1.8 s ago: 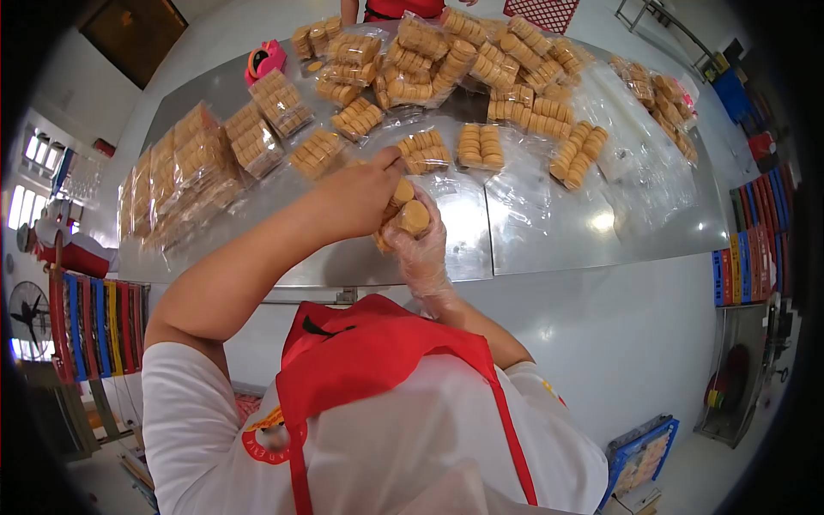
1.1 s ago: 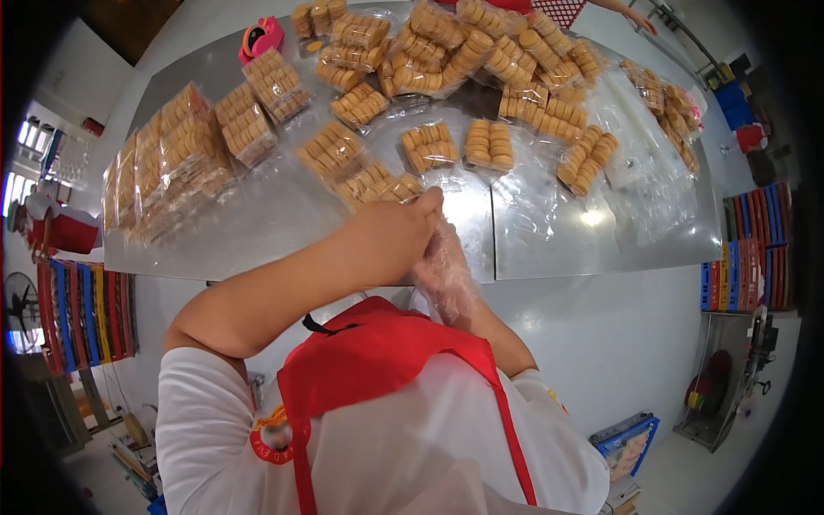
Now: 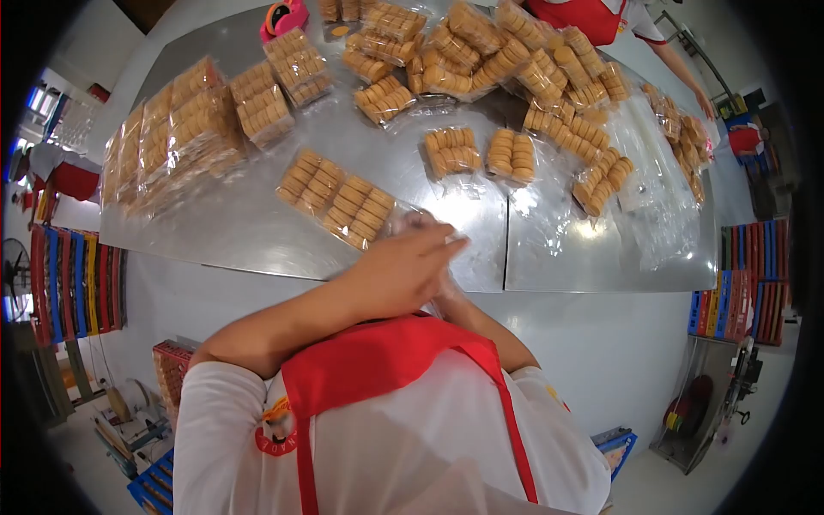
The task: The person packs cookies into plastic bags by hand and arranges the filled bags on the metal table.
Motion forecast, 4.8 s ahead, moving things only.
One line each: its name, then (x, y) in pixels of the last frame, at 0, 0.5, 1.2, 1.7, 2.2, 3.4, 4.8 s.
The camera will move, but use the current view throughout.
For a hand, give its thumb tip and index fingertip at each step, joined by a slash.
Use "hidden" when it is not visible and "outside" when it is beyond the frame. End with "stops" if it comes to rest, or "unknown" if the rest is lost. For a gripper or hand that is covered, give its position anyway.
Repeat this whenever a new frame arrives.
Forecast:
large clear bag of cookies: (340, 201) (327, 179) (330, 173) (314, 166) (240, 72) stops
small wrapped cookie pack: (358, 212) (339, 194) (340, 187) (327, 186) hidden hidden hidden
large clear plastic bag: hidden hidden hidden hidden hidden (558, 212) (678, 217)
left hand: (434, 272)/(451, 237) (321, 199)/(299, 177) (303, 209)/(296, 194) (315, 200)/(293, 169) (244, 86)/(231, 66) (548, 230)/(558, 218) (645, 178)/(635, 165)
right hand: (400, 235)/(396, 224) (337, 238)/(340, 247) (388, 245)/(420, 189) (379, 206)/(369, 165) (257, 95)/(268, 62) (591, 276)/(584, 273) (531, 278)/(530, 261)

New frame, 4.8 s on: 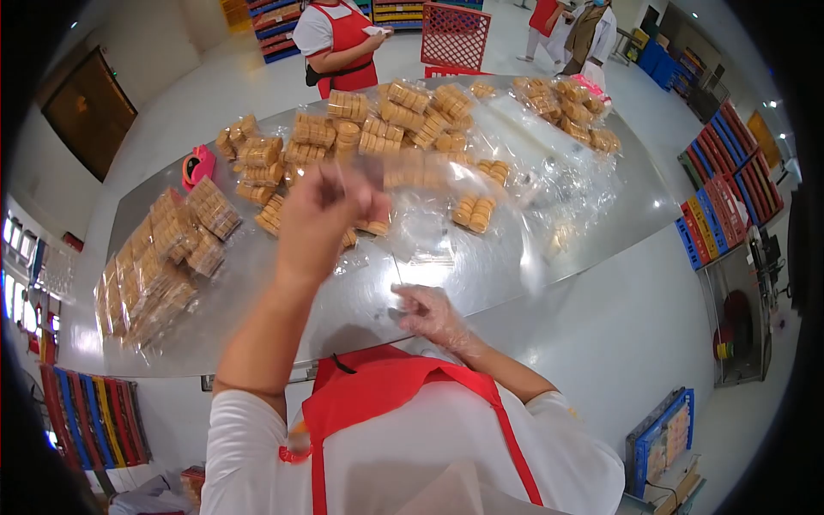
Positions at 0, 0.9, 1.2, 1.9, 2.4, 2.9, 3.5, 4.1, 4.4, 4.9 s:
large clear plastic bag: (444, 193) (327, 313) (335, 291) (326, 279) (318, 278) (325, 280) (320, 297) (327, 285) (328, 303) (323, 318)
left hand: (368, 190)/(360, 186) (263, 267)/(286, 291) (281, 267)/(299, 294) (294, 293)/(305, 299) (288, 291)/(300, 299) (310, 302)/(310, 300) (264, 303)/(282, 266) (433, 352)/(461, 329) (262, 269)/(262, 266) (266, 277)/(274, 286)
right hand: (401, 310)/(402, 297) (305, 293)/(315, 293) (310, 280)/(319, 277) (298, 271)/(296, 274) (295, 270)/(290, 273) (292, 287)/(286, 263) (354, 254)/(355, 256) (295, 269)/(286, 237) (300, 330)/(283, 255) (332, 346)/(305, 276)

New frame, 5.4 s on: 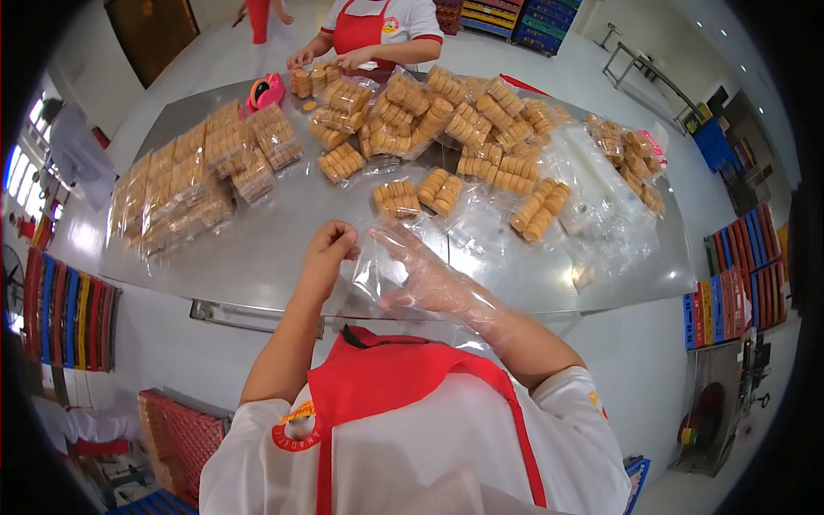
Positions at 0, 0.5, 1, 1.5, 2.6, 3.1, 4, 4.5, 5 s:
large clear plastic bag: (412, 279) (363, 234) (370, 237) stops
small wrapped cookie pack: (439, 191) (439, 191) (439, 191) (428, 178) (449, 209) (484, 278) (505, 332) (509, 324) (433, 271)
left hand: (352, 230)/(355, 234) (290, 197)/(286, 196) (307, 267)/(299, 256) (432, 288)/(441, 275) (344, 366)/(352, 356) (362, 356)/(356, 349) (399, 354)/(399, 346) (367, 349)/(355, 340) (419, 264)/(411, 226)
right hand: (378, 282)/(372, 233) (463, 241)/(469, 225) (469, 218)/(465, 204) (443, 206)/(449, 184) (495, 197)/(497, 193) (508, 267)/(511, 265) (531, 310)/(519, 303) (531, 306)/(520, 298) (450, 227)/(448, 208)

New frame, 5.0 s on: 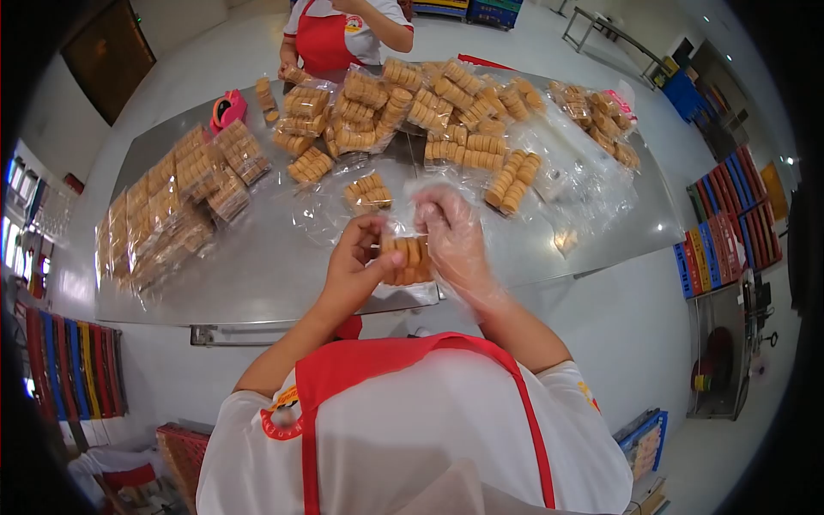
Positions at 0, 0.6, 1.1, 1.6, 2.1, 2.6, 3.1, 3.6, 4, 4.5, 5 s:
large clear plastic bag: (335, 225) (335, 225) (335, 225) (335, 225) (335, 225) (335, 225) (335, 225) (333, 224) (339, 218) (371, 196) (370, 212)
small wrapped cookie pack: (406, 259) (381, 307) (386, 306) (382, 303) (378, 312) (379, 315) (370, 312) (463, 271) (476, 275) (404, 220) (352, 183)
left hand: (396, 254)/(383, 218) (356, 267)/(350, 272) (356, 279)/(357, 272) (361, 279)/(361, 276) (356, 293)/(360, 285) (361, 315)/(366, 299) (364, 291)/(368, 284) (408, 266)/(404, 241) (377, 263)/(385, 252) (365, 205)/(385, 151) (430, 315)/(457, 283)
right hand: (419, 213)/(415, 195) (380, 260)/(382, 266) (401, 263)/(395, 265) (393, 260)/(390, 265) (383, 282)/(379, 284) (390, 292)/(381, 293) (372, 321)/(360, 275) (475, 269)/(455, 243) (483, 282)/(477, 247) (397, 247)/(403, 182) (353, 193)/(350, 160)

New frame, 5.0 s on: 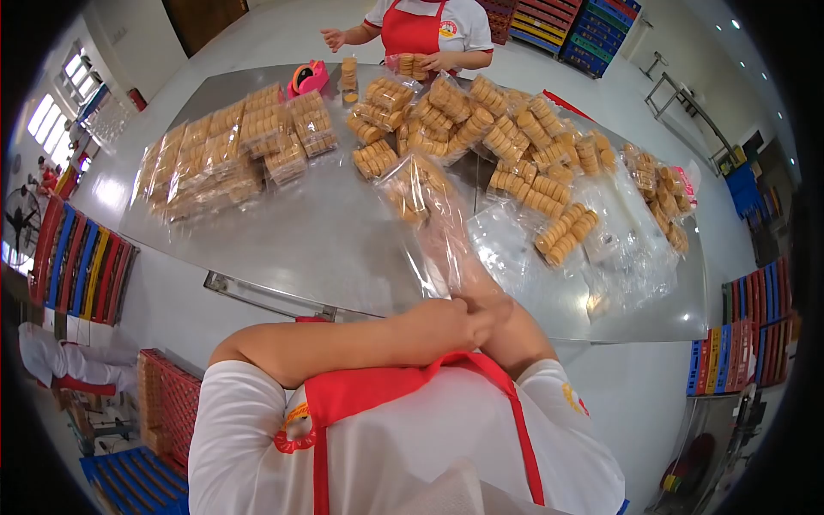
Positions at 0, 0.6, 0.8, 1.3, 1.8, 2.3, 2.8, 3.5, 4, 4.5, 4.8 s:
large clear plastic bag: (427, 225) (368, 216) (368, 235) (368, 251) (364, 238) (377, 245) stops
small wrapped cookie pack: (415, 189) (333, 205) (323, 205) (348, 224) (348, 213) stops
small wrapped cookie pack: (375, 160) (375, 160) (375, 160) (375, 160) (375, 160) (373, 155) (427, 182) (408, 327) (406, 326) (400, 337) (399, 336)
left hand: (450, 342)/(486, 319) (284, 168)/(325, 149) (306, 202)/(341, 180) (381, 287)/(389, 292) (375, 282)/(379, 294) (398, 174)/(394, 175) (407, 157)/(411, 148) (395, 287)/(397, 292) (384, 292)/(391, 294) (377, 316)/(389, 308) (375, 329)/(388, 314)
right hand: (413, 200)/(419, 167) (334, 220)/(323, 172) (333, 214)/(310, 175) (342, 236)/(328, 216) (370, 252)/(351, 230) (461, 307)/(454, 311) (480, 297)/(483, 294) (421, 284)/(415, 288) (421, 287)/(414, 293) (418, 314)/(402, 306) (416, 326)/(404, 312)

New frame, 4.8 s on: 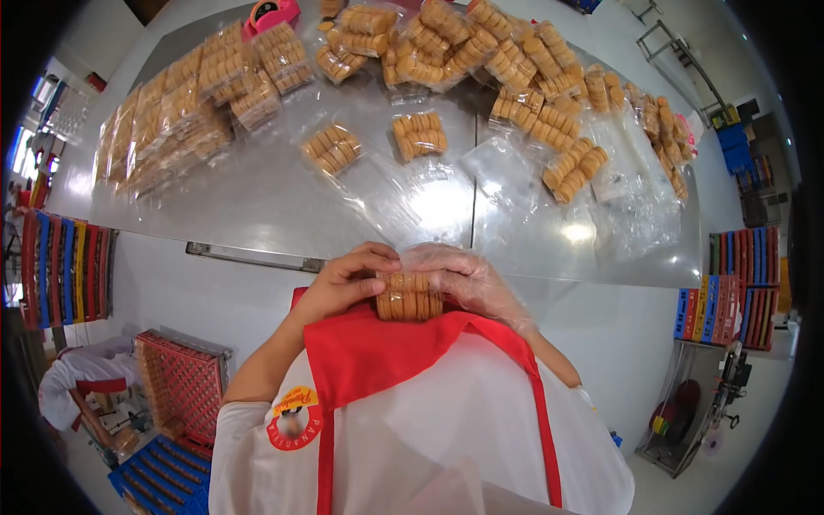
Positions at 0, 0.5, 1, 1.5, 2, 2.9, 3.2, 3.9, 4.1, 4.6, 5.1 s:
large clear plastic bag: (364, 184) (364, 184) (365, 184) (358, 178) (374, 167) (386, 213) (375, 216) (379, 207) (384, 201) (377, 192) (367, 178)
small wrapped cookie pack: (331, 149) (331, 149) (331, 149) (331, 149) (359, 154) (345, 193) (333, 195) (346, 175) (349, 167) (347, 152) (342, 139)
small wrapped cookie pack: (409, 295) (415, 291) (499, 266) (505, 271) (498, 224) (382, 204) (363, 205) (356, 189) (359, 180) (354, 166) (345, 148)
left hand: (382, 290)/(395, 271) (407, 259)/(417, 255) (433, 256)/(436, 246) (399, 230)/(401, 215) (420, 205)/(448, 171) (463, 286)/(468, 215) (463, 293)/(458, 226) (456, 291)/(462, 255) (457, 285)/(462, 260) (322, 182)/(300, 176) (351, 179)/(322, 162)
right hand: (431, 283)/(415, 269) (413, 311)/(417, 236) (506, 261)/(495, 234) (512, 271)/(500, 249) (479, 247)/(507, 188) (387, 210)/(383, 193) (379, 196)/(375, 189) (382, 181)/(379, 195) (386, 168)/(379, 184) (354, 201)/(352, 195) (340, 169)/(331, 171)

